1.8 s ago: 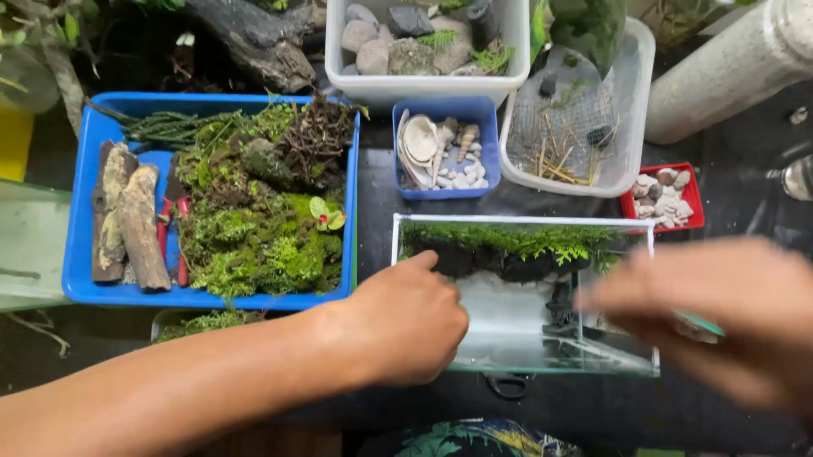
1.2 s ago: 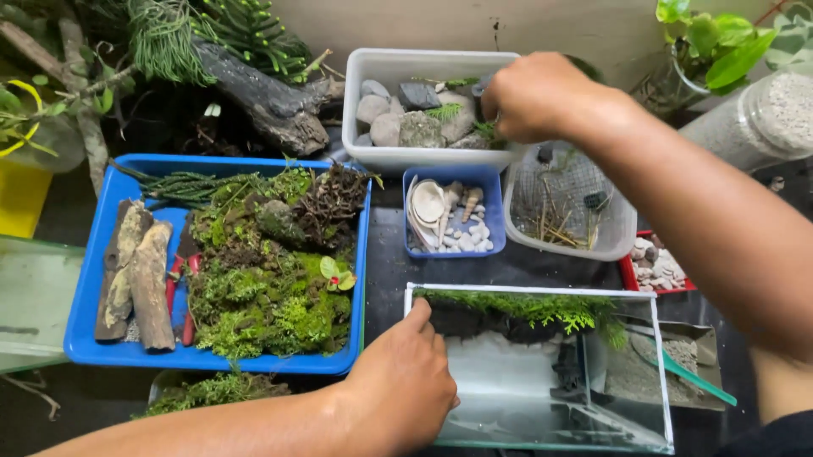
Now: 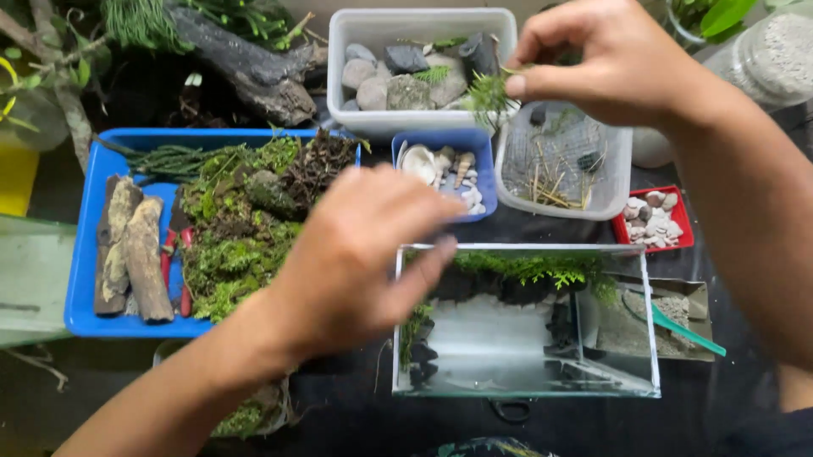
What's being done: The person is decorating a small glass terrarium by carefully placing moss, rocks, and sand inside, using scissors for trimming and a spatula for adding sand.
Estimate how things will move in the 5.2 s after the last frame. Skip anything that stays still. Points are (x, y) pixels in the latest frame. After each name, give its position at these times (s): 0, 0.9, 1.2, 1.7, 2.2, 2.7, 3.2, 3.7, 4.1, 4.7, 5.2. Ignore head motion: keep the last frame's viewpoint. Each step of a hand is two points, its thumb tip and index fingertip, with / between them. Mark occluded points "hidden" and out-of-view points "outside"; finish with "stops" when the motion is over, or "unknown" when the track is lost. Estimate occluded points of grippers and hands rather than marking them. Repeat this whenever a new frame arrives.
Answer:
bushy green sprig: (488, 98) (495, 284) (498, 282) (503, 286) (433, 297) (420, 303) (418, 309) (418, 302) (420, 300) hidden hidden
left hand: (455, 244)/(462, 220) (488, 300)/(468, 297) (487, 300)/(463, 299) (479, 296)/(464, 274) (458, 439)/(409, 378) outside/(412, 372) (456, 452)/(412, 372) (455, 434)/(412, 367) (450, 419)/(410, 361) (451, 406)/(415, 349) (456, 405)/(421, 343)
right hand: (507, 88)/(518, 82) (507, 283)/(499, 279) (553, 302)/(522, 287) (538, 309)/(522, 300) (470, 333)/(444, 298) (447, 327)/(420, 294) (442, 334)/(422, 296) (476, 363)/(434, 298) (474, 368)/(433, 302) (468, 355)/(419, 306) (496, 361)/(457, 320)

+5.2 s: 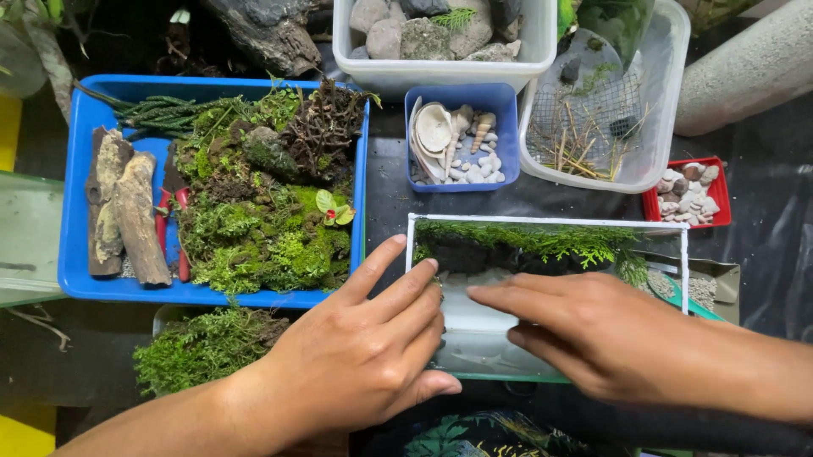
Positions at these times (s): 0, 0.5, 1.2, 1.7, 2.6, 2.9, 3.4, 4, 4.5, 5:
flat light green sprig: (453, 18) (453, 18) (453, 18) (453, 18) (453, 18) (476, 22) (529, 32) (639, 51) (691, 255) (634, 282)
left hand: (465, 386)/(429, 319) (496, 433)/(428, 316) (495, 420)/(422, 308) (504, 418)/(442, 303) (482, 144)/(477, 158) (454, 7)/outside (455, 13)/(459, 8) (596, 81)/(590, 76) (693, 258)/(670, 260) (629, 295)/(603, 293)
right hand: (511, 341)/(469, 295) (602, 343)/(579, 300) (614, 336)/(595, 301) (623, 318)/(615, 296) (620, 304)/(609, 293) (620, 301)/(606, 289) (675, 290)/(655, 276) (746, 235)/(777, 205) (637, 290)/(697, 239) (656, 297)/(653, 284)

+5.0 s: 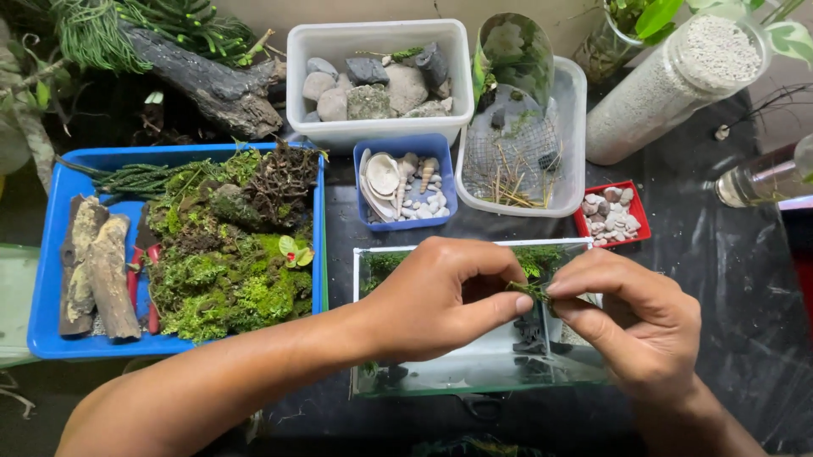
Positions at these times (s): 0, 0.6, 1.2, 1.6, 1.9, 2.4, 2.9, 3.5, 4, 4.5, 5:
flat light green sprig: (533, 292) (518, 304) (520, 297) (541, 282) (581, 239) (482, 105) (443, 136) (447, 297) hidden hidden hidden
dark green sprig with stem: (405, 53) (417, 48) (427, 44) (454, 74) (481, 163) (403, 268) (373, 264) (336, 269) (298, 283) (303, 287) (312, 285)
left hand: (531, 303)/(514, 304) (388, 64)/(395, 64) (403, 41)/(403, 48) (451, 101)/(443, 107) (477, 191)/(462, 197) (415, 281)/(392, 288) (387, 281)/(371, 285) (358, 278)/(343, 285) (340, 288)/(333, 293) (344, 293)/(337, 297) (346, 295)/(330, 301)
right hand: (561, 304)/(557, 293) (540, 321)/(533, 315) (544, 316)/(542, 303) (566, 296)/(566, 289) (613, 262)/(605, 254) (495, 104)/(489, 94) (460, 139)/(453, 126) (479, 306)/(474, 300) (395, 301)/(393, 302) (368, 292)/(369, 288) (403, 308)/(387, 306)

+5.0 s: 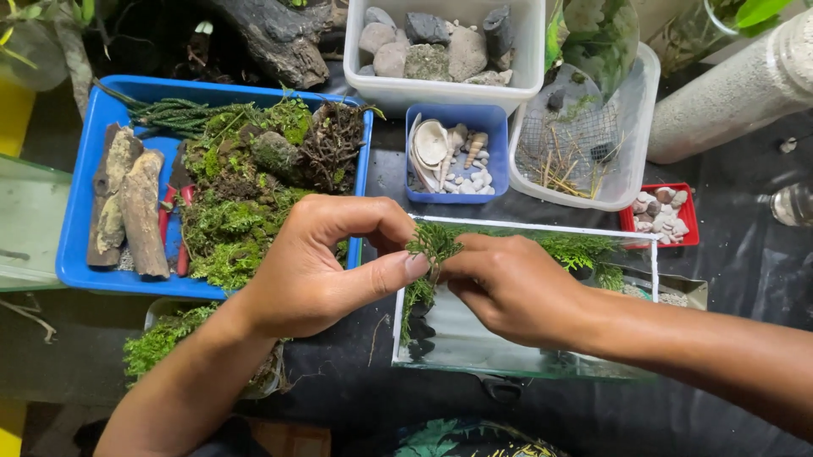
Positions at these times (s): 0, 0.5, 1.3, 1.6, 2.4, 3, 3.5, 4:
dark green sprig with stem: (434, 242) (429, 238) (511, 257) (591, 291) hidden hidden hidden (574, 320)
left hand: (426, 260)/(405, 265) (422, 255)/(402, 260) (503, 271)/(487, 280) (571, 291)/(565, 291) (516, 329)/(542, 310) (519, 326)/(561, 300) (529, 334)/(544, 321) (538, 325)/(580, 290)
right hand: (451, 284)/(433, 279) (446, 300)/(453, 298) (548, 298)/(540, 208) (606, 296)/(599, 288) (634, 303)/(643, 320) (612, 303)/(612, 309) (603, 295)/(614, 308) (677, 293)/(634, 280)

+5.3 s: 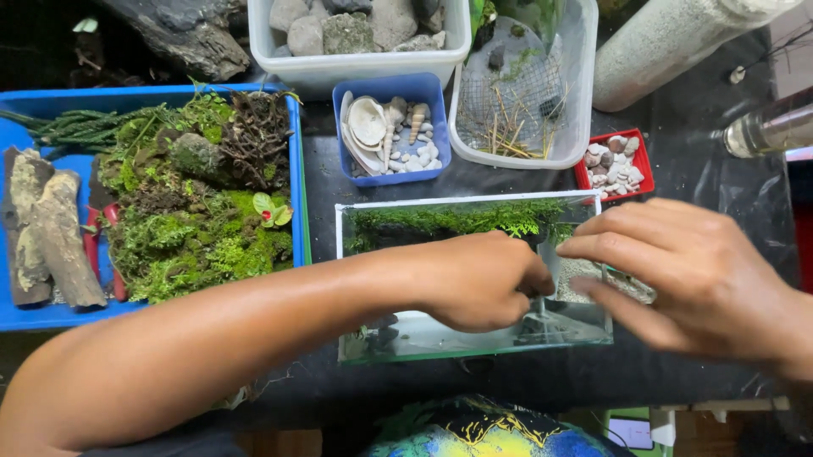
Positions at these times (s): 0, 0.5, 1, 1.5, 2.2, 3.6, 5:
dark green sprig with stem: hidden (552, 284) (547, 305) (558, 291) hidden (554, 250) (378, 268)
left hand: (518, 295)/(551, 295) (511, 295)/(566, 278) (540, 320)/(544, 300) (543, 308)/(524, 311) (504, 284)/(517, 280) (480, 285)/(470, 283) (320, 304)/(318, 315)
right hand: (574, 287)/(565, 255) (556, 290)/(564, 281) (563, 314)/(578, 317) (578, 321)/(583, 281) (577, 309)/(574, 282) (563, 292)/(567, 272) (428, 303)/(378, 266)

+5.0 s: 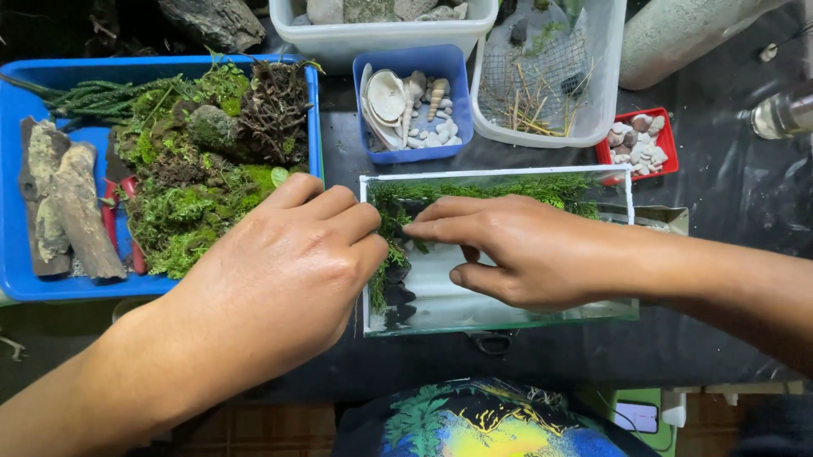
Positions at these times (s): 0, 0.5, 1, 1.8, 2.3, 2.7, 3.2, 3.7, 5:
long dark green conifer branch: (86, 100) (86, 100) (86, 100) (86, 100) (86, 100) (86, 100) (86, 100) (86, 100) (89, 73)
left hand: (347, 266)/(344, 278) (378, 280)/(372, 292) (412, 289)/(417, 277) (401, 269)/(384, 273) (410, 267)/(408, 265) (429, 285)/(456, 248) (402, 320)/(430, 288) (95, 100)/(101, 70) (97, 54)/(88, 38)
right hand: (456, 269)/(403, 232) (424, 266)/(382, 229) (501, 264)/(445, 224) (628, 227)/(612, 194) (667, 221)/(658, 195) (724, 185)/(727, 159) (656, 102)/(654, 81) (603, 230)/(605, 207) (559, 237)/(550, 216)

